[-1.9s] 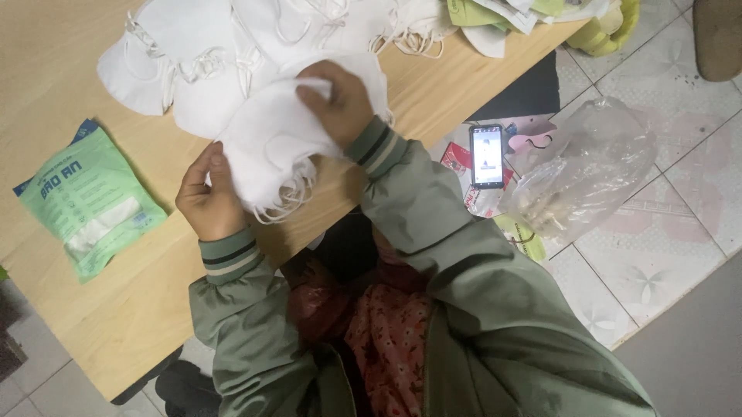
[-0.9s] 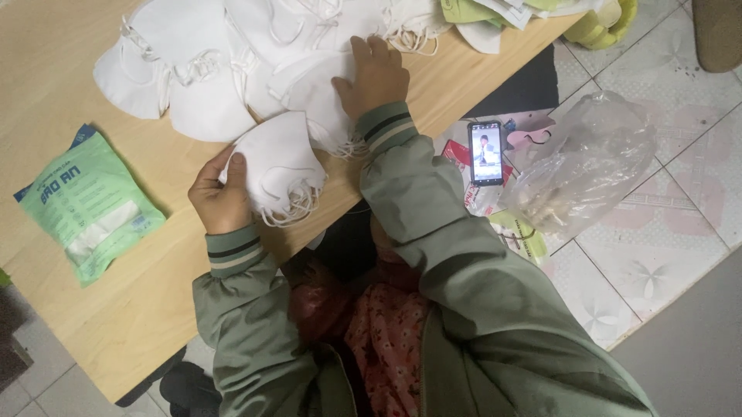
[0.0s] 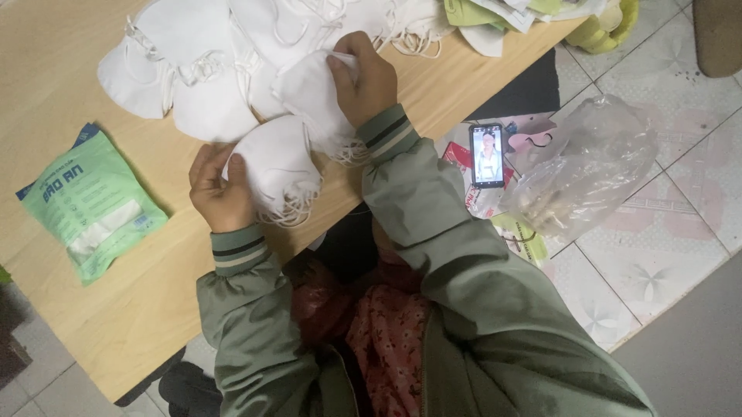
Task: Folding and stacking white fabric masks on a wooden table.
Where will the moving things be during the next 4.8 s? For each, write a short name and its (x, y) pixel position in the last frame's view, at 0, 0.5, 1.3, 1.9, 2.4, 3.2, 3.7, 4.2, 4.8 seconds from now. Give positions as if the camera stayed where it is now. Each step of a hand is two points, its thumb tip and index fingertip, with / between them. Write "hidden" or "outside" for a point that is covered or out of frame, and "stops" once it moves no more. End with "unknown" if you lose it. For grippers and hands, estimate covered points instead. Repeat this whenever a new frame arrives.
white fabric mask: (313, 95) (281, 142) (269, 147) hidden hidden hidden hidden hidden hidden
white fabric mask: hidden hidden (321, 98) (321, 98) (321, 98) (321, 98) (301, 86) (268, 161) (264, 150)
left hand: (239, 160)/(233, 149) (223, 155)/(232, 139) (224, 156)/(215, 140) (225, 158)/(219, 142) (224, 158)/(219, 142) (225, 160)/(215, 143) (221, 159)/(205, 145) (190, 166)/(218, 144) (220, 162)/(192, 137)
right hand: (334, 61)/(339, 53) (290, 103)/(296, 95) (338, 87)/(356, 47) (338, 88)/(358, 67) (349, 80)/(354, 78) (341, 90)/(352, 65) (317, 81)/(321, 68) (271, 136)/(276, 129) (347, 77)/(365, 38)

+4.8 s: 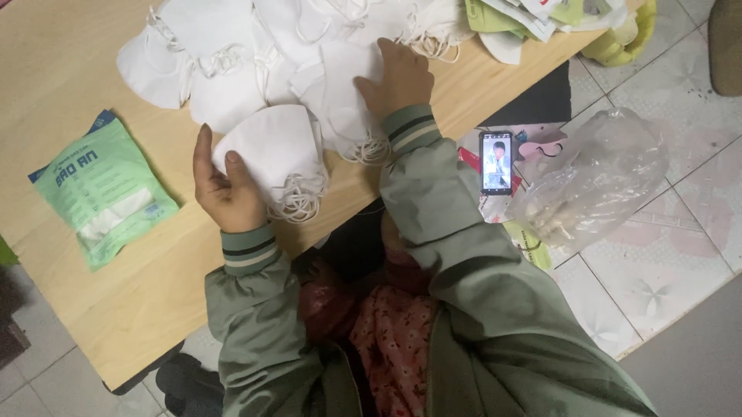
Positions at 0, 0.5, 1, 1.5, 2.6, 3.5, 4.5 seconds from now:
white fabric mask: (348, 88) (348, 88) (348, 88) (281, 145) (273, 153) hidden hidden
white fabric mask: hidden hidden hidden hidden (326, 102) (326, 102) (283, 158)
left hand: (231, 157)/(205, 131) (238, 158)/(236, 140) (236, 159)/(234, 139) (218, 149)/(234, 133) (236, 159)/(203, 131) (242, 156)/(240, 141) (241, 150)/(241, 143)
right hand: (359, 78)/(379, 39) (360, 86)/(372, 47) (362, 84)/(369, 65) (295, 134)/(293, 103) (341, 96)/(357, 61) (345, 97)/(357, 89) (281, 128)/(287, 110)

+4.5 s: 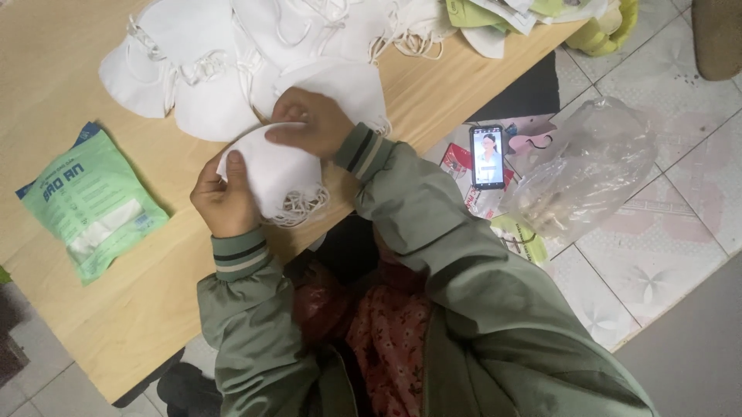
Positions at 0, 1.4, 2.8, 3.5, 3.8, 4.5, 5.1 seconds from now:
white fabric mask: (342, 87) (322, 98) (274, 154) hidden hidden hidden hidden
white fabric mask: hidden hidden (320, 102) (320, 102) (320, 102) (295, 96) (264, 155)
left hand: (232, 156)/(232, 149) (225, 155)/(225, 148) (230, 159)/(224, 139) (232, 158)/(228, 140) (232, 157)/(228, 140) (220, 153)/(229, 143) (235, 162)/(201, 139)
right hand: (272, 132)/(277, 115) (347, 65)/(346, 56) (349, 81)/(359, 49) (346, 85)/(358, 48) (349, 87)/(359, 48) (319, 76)/(320, 57) (317, 86)/(320, 61)

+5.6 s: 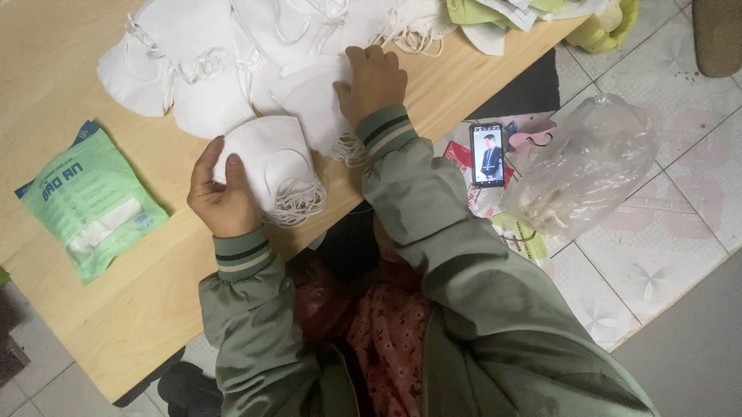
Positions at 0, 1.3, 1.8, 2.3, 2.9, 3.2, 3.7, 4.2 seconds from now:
stack of white fabric masks: (269, 163) (272, 166) (273, 168) (272, 168) (275, 182) (269, 172) (263, 165) (274, 167)
white fabric mask: (313, 103) (313, 103) (313, 103) (313, 103) (263, 145) (263, 162) (260, 157) hidden
left hand: (233, 162)/(218, 142) (237, 161)/(224, 142) (238, 162)/(225, 142) (237, 162)/(224, 142) (195, 159)/(226, 149) (220, 154)/(226, 152) (228, 160)/(189, 134) (237, 158)/(239, 145)
right hand: (342, 86)/(351, 52) (340, 101)/(355, 75) (346, 98)/(352, 77) (346, 92)/(349, 82) (283, 114)/(284, 104) (272, 130)/(271, 117) (332, 100)/(347, 58) (343, 85)/(346, 70)

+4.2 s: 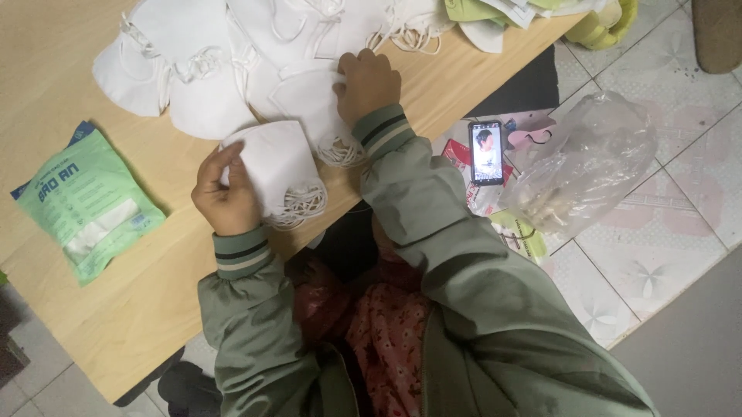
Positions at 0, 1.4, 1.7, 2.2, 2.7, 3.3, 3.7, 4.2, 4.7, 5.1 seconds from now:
stack of white fabric masks: (274, 168) (277, 168) (275, 169) (272, 173) (271, 168) (260, 161) (260, 171) (275, 175) (241, 164) (262, 171)
white fabric mask: (313, 104) (313, 104) (297, 83) (267, 156) (269, 157) hidden hidden hidden hidden hidden
white fabric mask: hidden hidden hidden (326, 93) (326, 93) (304, 80) (276, 94) (262, 156) (230, 151) hidden
white fabric mask: hidden hidden hidden hidden hidden hidden hidden (342, 84) (301, 94) (262, 143)
left hand: (236, 160)/(238, 146) (238, 160)/(235, 146) (236, 160)/(235, 147) (223, 152)/(232, 154) (235, 157)/(227, 159) (219, 159)/(221, 159) (221, 158)/(222, 154) (228, 152)/(240, 144) (180, 164)/(191, 147) (207, 160)/(225, 144)
right hand: (342, 85)/(345, 70) (341, 96)/(350, 83) (325, 71)/(331, 61) (275, 133)/(269, 112) (338, 93)/(348, 52) (338, 57)/(342, 45) (320, 72)/(325, 61) (283, 124)/(284, 116) (317, 64)/(322, 60) (277, 107)/(281, 104)

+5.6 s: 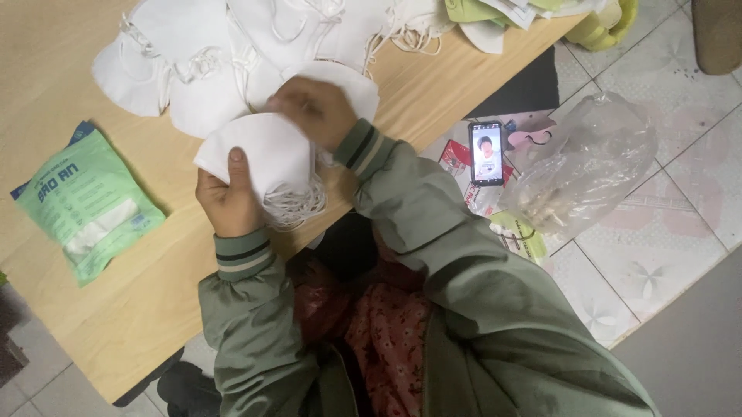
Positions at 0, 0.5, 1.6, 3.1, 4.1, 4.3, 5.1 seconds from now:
stack of white fabric masks: (262, 162) (260, 160) (264, 162) (270, 165) stops
white fabric mask: (345, 86) (345, 86) (315, 98) (268, 151) hidden hidden hidden
white fabric mask: hidden hidden hidden (310, 99) (296, 81) (284, 142) (273, 158)
left hand: (234, 152)/(227, 142) (242, 155)/(180, 135) (244, 157)/(233, 142) (239, 158)/(229, 147) (247, 158)/(246, 147) (202, 151)/(243, 147) (244, 156)/(235, 154)
right hand: (276, 102)/(276, 100) (347, 98)/(355, 62) (339, 98)/(343, 87) (329, 114)/(338, 78) (316, 70)/(322, 61) (292, 122)/(290, 99) (347, 103)/(351, 68)

